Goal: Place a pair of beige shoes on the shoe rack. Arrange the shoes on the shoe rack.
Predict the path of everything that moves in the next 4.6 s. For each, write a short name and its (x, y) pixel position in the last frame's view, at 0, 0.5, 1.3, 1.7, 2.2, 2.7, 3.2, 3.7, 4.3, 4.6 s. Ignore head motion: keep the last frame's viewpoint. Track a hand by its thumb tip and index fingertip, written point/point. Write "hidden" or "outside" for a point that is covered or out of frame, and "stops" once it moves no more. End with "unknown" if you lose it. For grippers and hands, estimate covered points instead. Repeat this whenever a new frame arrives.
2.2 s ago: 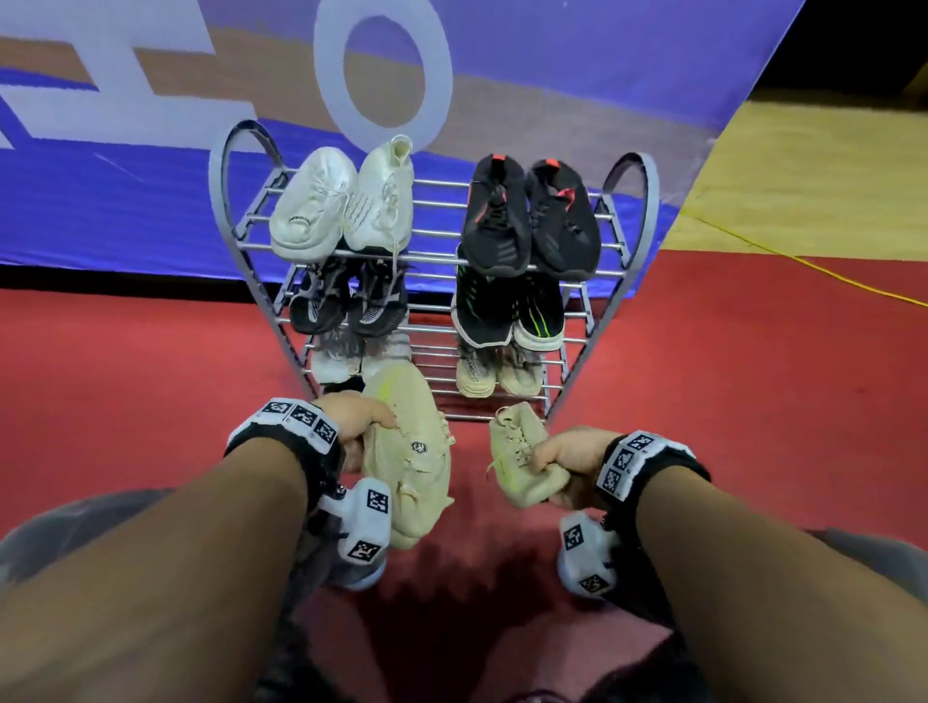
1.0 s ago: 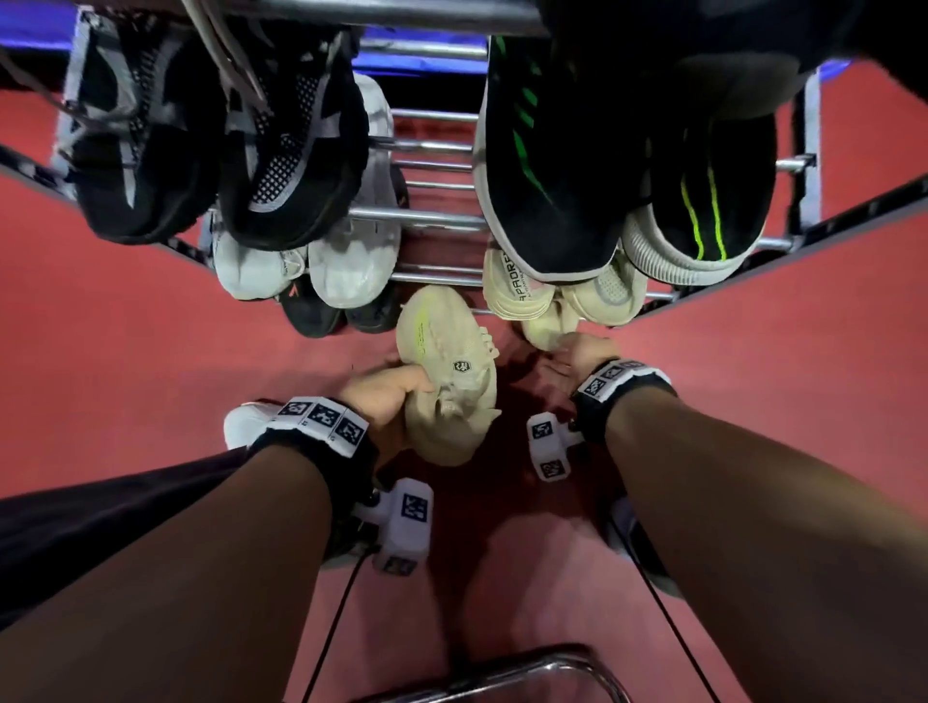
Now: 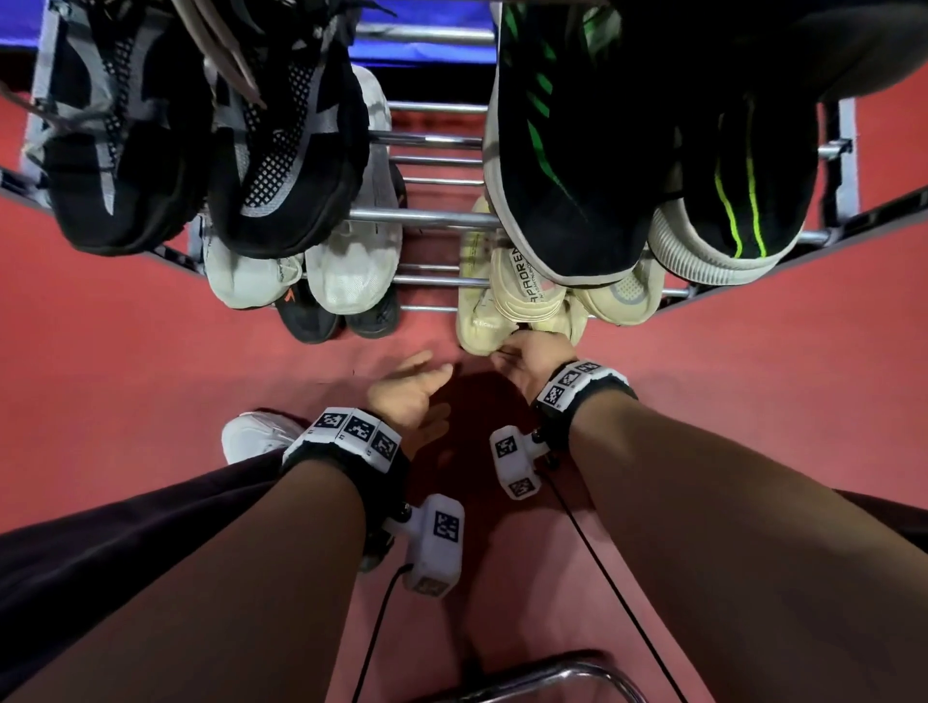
left hand: (453, 367)/(439, 352) (450, 370)/(446, 362) (444, 361)/(450, 360) (492, 369)/(500, 372) unknown
right hand: (503, 346)/(502, 340) (537, 348)/(529, 334) (511, 355)/(508, 352) (643, 365)/(637, 370) unknown

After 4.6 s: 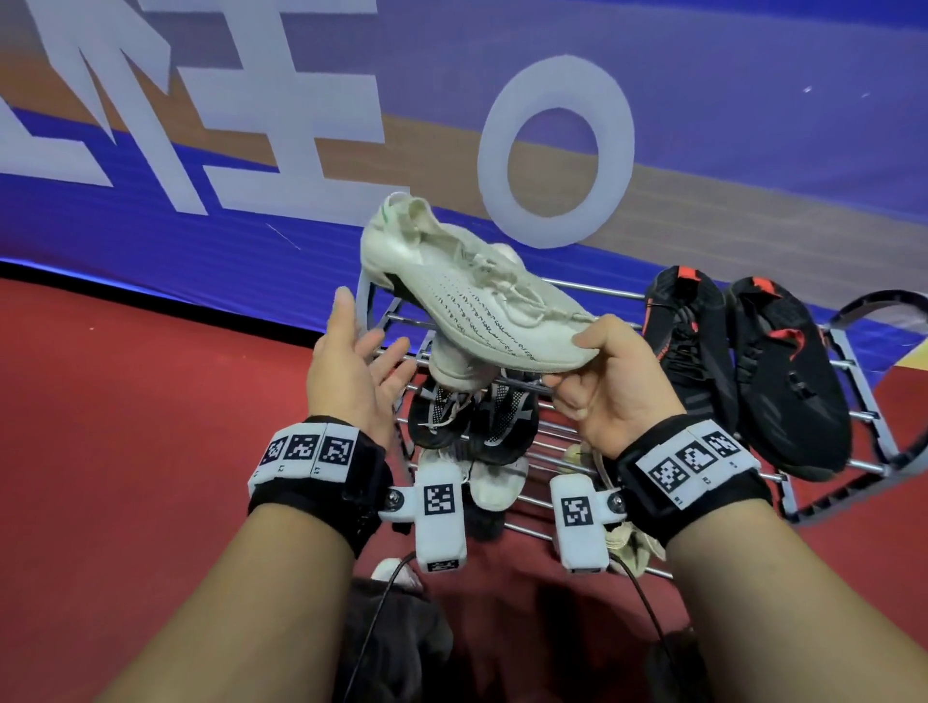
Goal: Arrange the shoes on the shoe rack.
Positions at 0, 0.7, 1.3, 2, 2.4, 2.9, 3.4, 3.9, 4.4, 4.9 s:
white sneaker with green heel tab: (476, 290) (388, 265) (385, 266) (440, 291) (448, 310) stops
white sneaker with black lettering: (461, 362) (461, 362) (476, 315) (538, 313) (524, 314) stops
white sneaker with black lettering: (497, 483) (497, 483) (497, 483) (497, 483) (497, 483) (497, 483) (497, 483) (502, 478) (496, 505) (504, 525)
left hand: (346, 293)/(367, 317) (339, 337)/(356, 303) (354, 316)/(369, 291) (427, 330)/(416, 315) (446, 368)/(420, 334) (461, 397)/(451, 400) (495, 505)/(492, 501) (501, 488)/(503, 484) (454, 520)/(462, 515) (380, 518)/(415, 469)
right hand: (574, 342)/(534, 334) (507, 306)/(477, 329) (465, 346)/(453, 405) (528, 347)/(507, 371) (518, 346)/(500, 377) (567, 384)/(533, 427) (581, 540)/(578, 544) (543, 514)/(541, 530) (542, 529)/(550, 542) (619, 488)/(587, 533)

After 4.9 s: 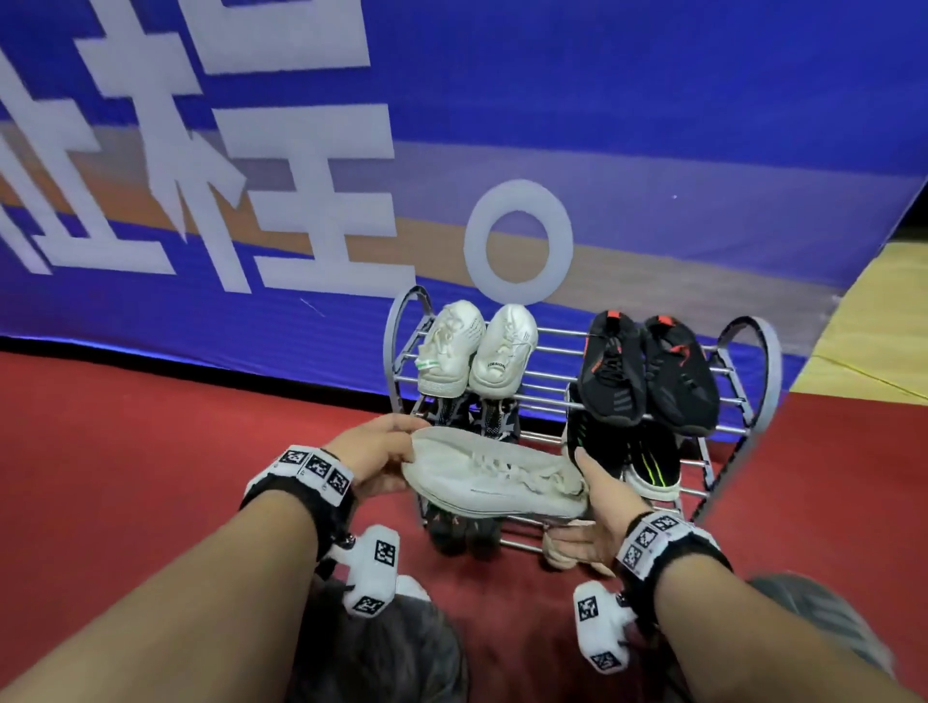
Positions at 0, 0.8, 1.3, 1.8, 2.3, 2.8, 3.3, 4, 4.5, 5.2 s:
white sneaker with green heel tab: (450, 348) (450, 348) (450, 348) (444, 343) (430, 326) (569, 250) (531, 299) (518, 303) (491, 304) (489, 520)
white sneaker with black lettering: (493, 473) (472, 400) (390, 336) (341, 353) (321, 349) (436, 323) (449, 339) stops
left hand: (412, 462)/(433, 435) (417, 384)/(431, 398) (404, 380)/(409, 362) (345, 403)/(351, 375) (318, 400)/(329, 371) (428, 352)/(430, 337) (425, 353)/(433, 346) (423, 350)/(417, 359) (461, 294)/(459, 309) (469, 514)/(459, 523)
right hand: (567, 443)/(554, 490) (528, 406)/(500, 414) (450, 349)/(416, 380) (433, 367)/(416, 407) (431, 358)/(418, 371) (538, 339)/(536, 336) (538, 337)/(533, 335) (534, 338)/(528, 337) (530, 383)/(511, 386) (527, 542)/(519, 553)

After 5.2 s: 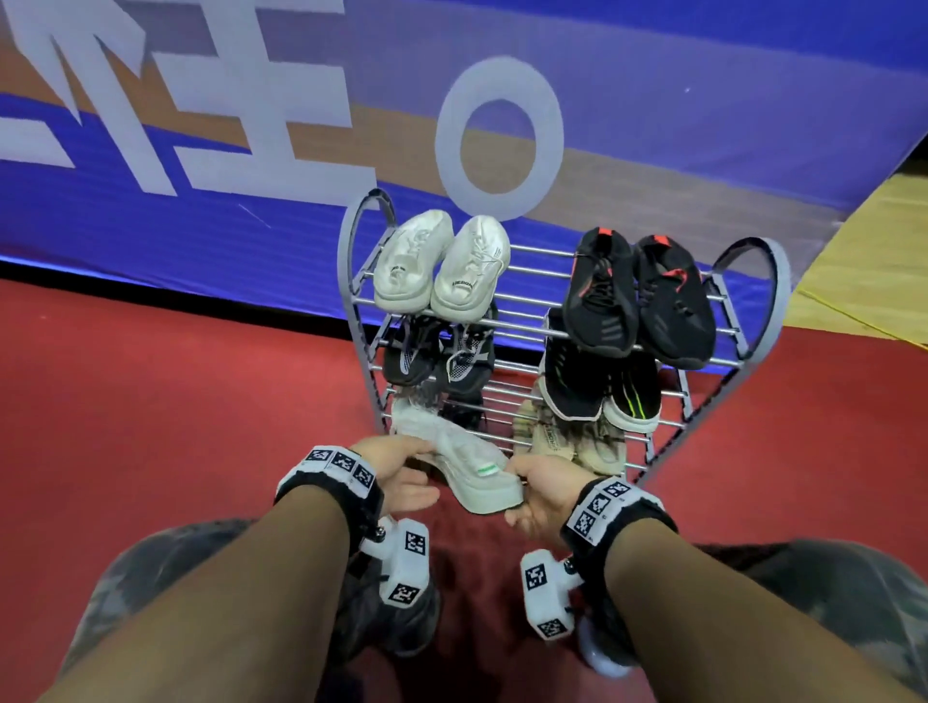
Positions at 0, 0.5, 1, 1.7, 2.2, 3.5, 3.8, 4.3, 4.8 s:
white sneaker with green heel tab: (461, 459) (477, 428) (469, 421) (469, 406) (469, 406) hidden hidden hidden hidden
black sneaker with red accents: (673, 300) (673, 300) (673, 300) (673, 300) (673, 300) (669, 307) (670, 298) (679, 277) (584, 290)
black sneaker with red accents: (602, 291) (602, 291) (602, 291) (602, 291) (602, 291) (607, 294) (598, 285) (581, 276) (615, 227)
left hand: (439, 453)/(427, 462) (463, 435)/(460, 441) (448, 433)/(451, 432) (405, 268)/(347, 273) (415, 293)/(395, 301) (613, 343)/(610, 357) (584, 332)/(590, 336) (558, 306)/(550, 321) (482, 229)/(516, 242)
right hand: (501, 482)/(492, 493) (475, 452)/(470, 449) (472, 447)/(475, 434) (484, 281)/(499, 302) (469, 305)/(469, 287) (680, 341)/(659, 382) (676, 333)/(656, 347) (686, 309)/(673, 309) (696, 286)/(679, 294)

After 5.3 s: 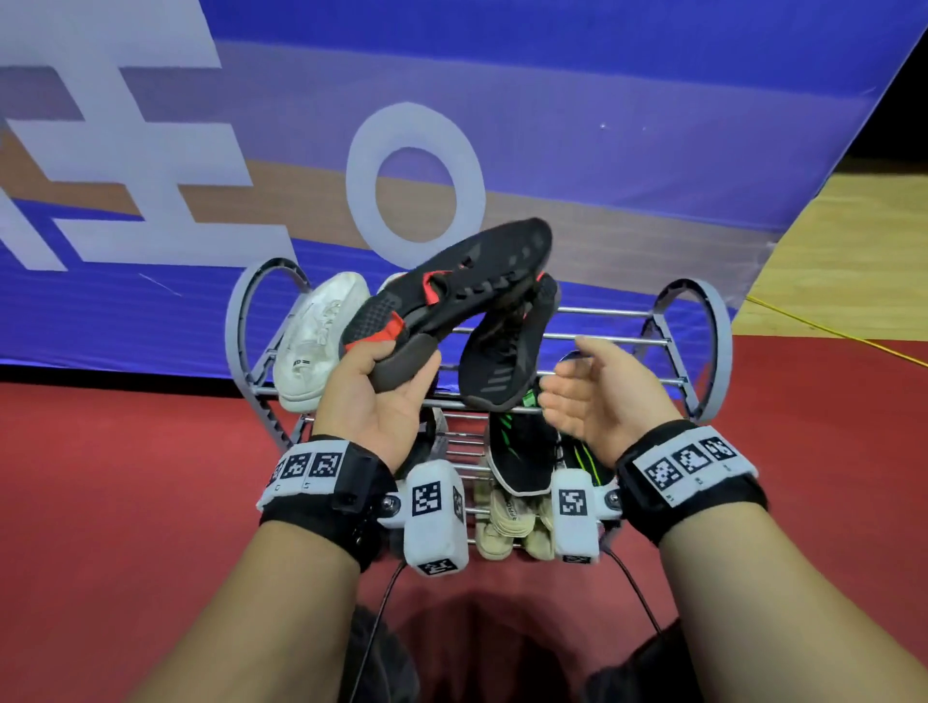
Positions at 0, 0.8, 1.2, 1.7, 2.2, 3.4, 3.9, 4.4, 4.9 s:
black sneaker with red accents: (447, 297) (450, 293) (507, 319) (504, 334) (522, 339) (544, 319) (541, 395) stops
black sneaker with red accents: (508, 345) (547, 333) (623, 350) (617, 337) (627, 349) (640, 319) (573, 341) (582, 299) (629, 310)
left hand: (399, 346)/(401, 333) (441, 342)/(437, 328) (512, 359)/(491, 353) (508, 359)/(467, 347) (534, 404)/(501, 379) (562, 346)/(553, 333) (434, 298)/(466, 302) (515, 341)/(504, 317) (587, 363)/(567, 342)
right hand: (570, 337)/(553, 374) (566, 380)/(546, 395) (654, 404)/(639, 424) (601, 375)/(599, 386) (533, 367)/(520, 375) (682, 358)/(676, 359) (691, 344)/(681, 354) (641, 314)/(620, 329) (652, 320)/(647, 304)

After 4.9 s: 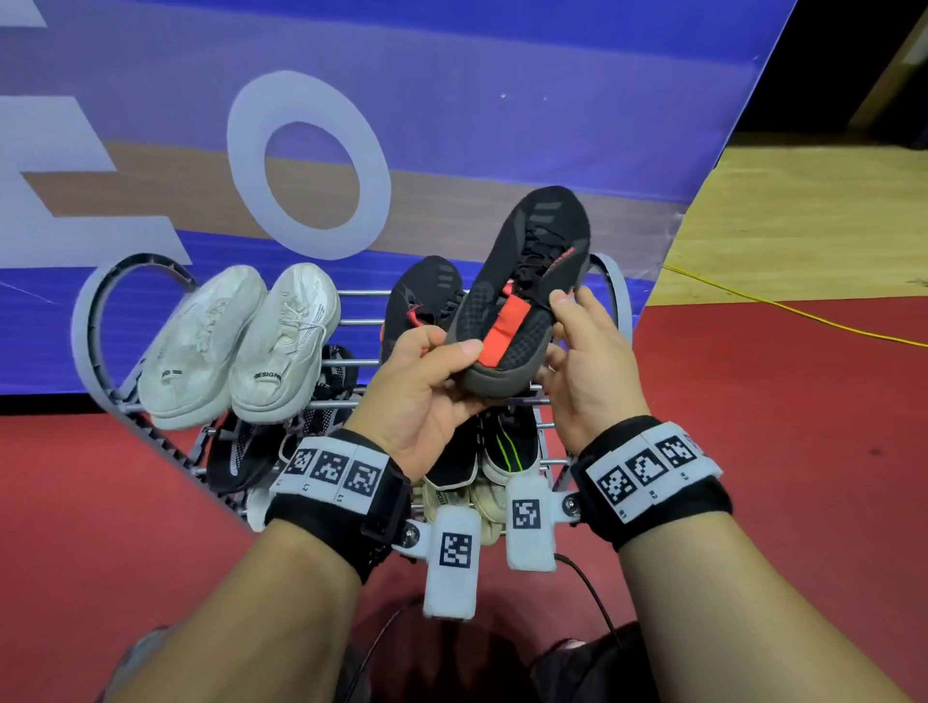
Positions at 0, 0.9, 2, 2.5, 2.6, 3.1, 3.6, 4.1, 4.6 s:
black sneaker with red accents: (420, 307) (428, 325) (446, 334) stops
black sneaker with red accents: (522, 290) (514, 334) stops
black sneaker with green stripes: (455, 452) (455, 452) (455, 452) (434, 437) (433, 437) (431, 435) (448, 509) (444, 546) (504, 494)
left hand: (479, 350)/(462, 328) (455, 396)/(409, 341) (391, 419)/(379, 435) (385, 452)/(395, 443) (383, 453)/(390, 444) (389, 438)/(376, 445) (387, 436)/(365, 468) (408, 555)/(414, 542) (489, 487)/(497, 491)
right hand: (545, 300)/(545, 282) (549, 367)/(530, 355) (439, 518)/(441, 526) (448, 463)/(442, 471) (445, 464)/(443, 462) (479, 454)/(472, 454) (544, 492)/(520, 495) (540, 457)/(547, 471) (501, 460)/(488, 487)

